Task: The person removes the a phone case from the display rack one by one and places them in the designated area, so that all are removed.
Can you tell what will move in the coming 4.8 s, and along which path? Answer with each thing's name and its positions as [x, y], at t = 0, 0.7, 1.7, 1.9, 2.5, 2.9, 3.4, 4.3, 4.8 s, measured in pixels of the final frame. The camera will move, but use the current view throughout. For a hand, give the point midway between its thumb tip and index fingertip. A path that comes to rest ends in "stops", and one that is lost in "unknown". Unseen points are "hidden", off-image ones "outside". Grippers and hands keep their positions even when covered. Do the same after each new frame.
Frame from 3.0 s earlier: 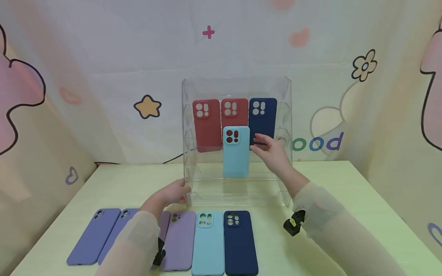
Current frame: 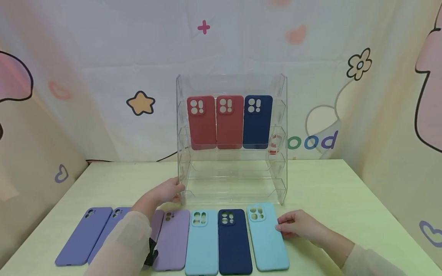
navy blue phone case: [258, 122] [258, 122] [258, 122] [258, 122] [258, 122] [258, 122] [257, 122] [266, 122] [270, 153]
right hand: [274, 221] [271, 222] [267, 218] [268, 213] [269, 147] [270, 123] [267, 120] [276, 125] [281, 152]

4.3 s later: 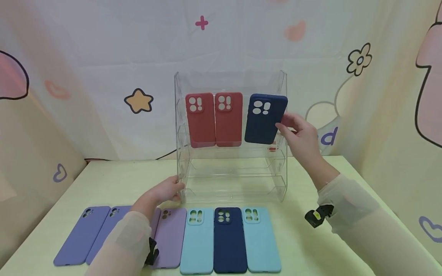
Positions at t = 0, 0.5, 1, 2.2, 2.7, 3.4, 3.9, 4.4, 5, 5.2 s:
light blue phone case: [261, 239] [261, 239] [261, 239] [261, 239] [261, 239] [261, 239] [262, 239] [253, 239] [245, 237] [245, 237]
navy blue phone case: [266, 119] [270, 150] [279, 183] [295, 220] [294, 230] [293, 238] [292, 239] [283, 238] [275, 237] [275, 237]
navy blue phone case: [230, 240] [230, 240] [230, 240] [230, 240] [230, 240] [230, 240] [230, 240] [221, 239] [213, 239] [213, 239]
light blue phone case: [198, 241] [198, 241] [198, 241] [198, 241] [198, 241] [198, 241] [198, 240] [190, 241] [182, 240] [182, 240]
lilac phone case: [169, 238] [169, 238] [169, 238] [169, 238] [169, 238] [169, 238] [171, 238] [163, 238] [158, 237] [158, 237]
lilac phone case: [155, 221] [155, 221] [155, 221] [155, 221] [155, 221] [155, 221] [156, 221] [142, 219] [124, 216] [124, 216]
purple phone case: [106, 233] [106, 233] [106, 233] [106, 233] [106, 233] [106, 233] [107, 233] [102, 235] [95, 235] [95, 235]
purple phone case: [82, 235] [82, 235] [82, 235] [82, 235] [82, 235] [82, 235] [82, 236] [74, 236] [65, 237] [65, 237]
right hand: [275, 122] [281, 150] [289, 176] [302, 208] [301, 215] [298, 222] [296, 222] [288, 221] [273, 195] [263, 179]

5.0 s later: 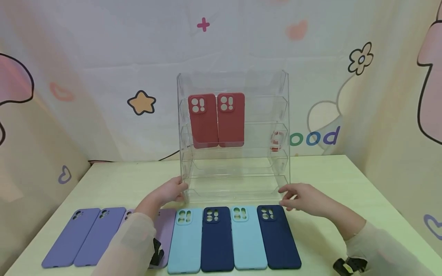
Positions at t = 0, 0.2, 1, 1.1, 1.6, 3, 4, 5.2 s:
red phone case: [231, 120] [231, 120] [231, 120] [231, 120] [231, 120] [269, 157] [296, 191] [309, 220]
right hand: [276, 195] [266, 179] [253, 126] [251, 124] [243, 123] [280, 160] [303, 191] [318, 216]

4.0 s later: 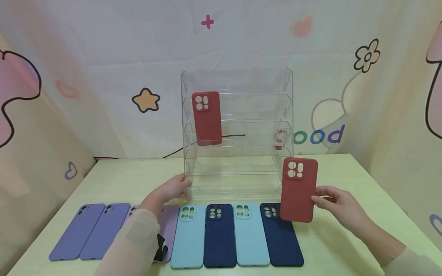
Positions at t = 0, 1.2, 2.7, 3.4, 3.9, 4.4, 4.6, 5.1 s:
red phone case: [299, 189] [313, 219] [311, 237] stops
right hand: [307, 190] [321, 215] [315, 213] [278, 169] [249, 142] [238, 127] [231, 124] [221, 123]

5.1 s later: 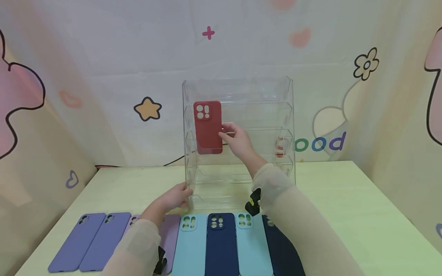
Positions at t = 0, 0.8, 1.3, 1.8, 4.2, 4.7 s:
red phone case: [208, 127] [228, 131] [261, 157] [297, 182] hidden [348, 243]
right hand: [222, 130] [240, 136] [271, 160] [306, 182] unknown

